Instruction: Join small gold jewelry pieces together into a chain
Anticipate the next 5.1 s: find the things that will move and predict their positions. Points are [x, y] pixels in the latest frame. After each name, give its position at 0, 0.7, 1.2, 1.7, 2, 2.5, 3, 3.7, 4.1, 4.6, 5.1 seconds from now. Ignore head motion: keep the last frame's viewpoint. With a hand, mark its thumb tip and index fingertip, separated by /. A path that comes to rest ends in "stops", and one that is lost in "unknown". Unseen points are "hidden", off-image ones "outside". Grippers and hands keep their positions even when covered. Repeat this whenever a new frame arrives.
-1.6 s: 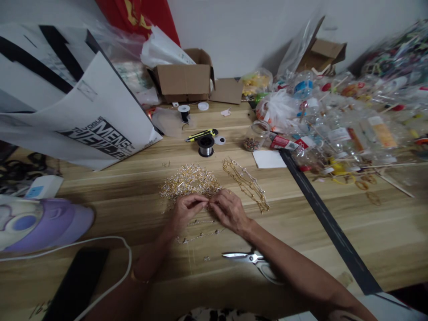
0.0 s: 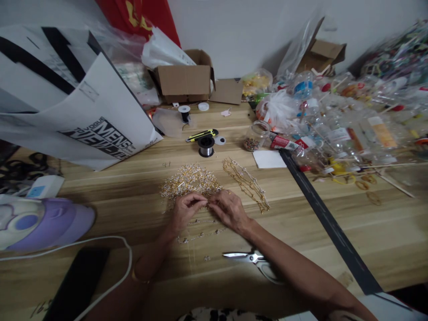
small gold jewelry chain piece: [208, 202] [209, 203] [209, 202] [207, 203] [208, 204] [206, 203] [206, 202] [208, 199] [221, 191] [224, 187] [227, 185]
left hand: [208, 202]/[206, 203] [209, 204]/[207, 205] [208, 204]/[208, 203] [206, 204]/[204, 201] [205, 203]/[203, 200] [204, 204]/[204, 203] [203, 203]/[204, 201] [205, 202]/[207, 197] [213, 212]/[220, 209] [210, 206]/[212, 211] [203, 194]/[208, 195]
right hand: [211, 205]/[210, 204] [212, 204]/[209, 206] [212, 204]/[210, 205] [210, 207]/[206, 205] [213, 208]/[211, 203] [209, 206]/[207, 206] [209, 206]/[207, 206] [214, 200]/[211, 202] [224, 187]/[223, 191] [226, 185]/[226, 189] [229, 184]/[228, 188]

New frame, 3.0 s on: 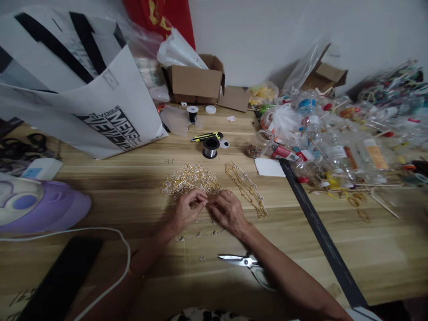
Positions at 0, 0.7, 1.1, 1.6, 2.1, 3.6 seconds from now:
small gold jewelry chain piece: [208, 202] [211, 199] [224, 191] [227, 188] [231, 187] [234, 186]
left hand: [205, 202]/[206, 200] [207, 201]/[209, 196] [214, 211]/[221, 209] [211, 206]/[212, 211] [206, 193]/[210, 195] [201, 196]/[204, 199]
right hand: [211, 205]/[209, 205] [217, 200]/[213, 202] [227, 189]/[226, 192] [230, 187]/[229, 191] [233, 186]/[231, 190] [236, 184]/[234, 189]

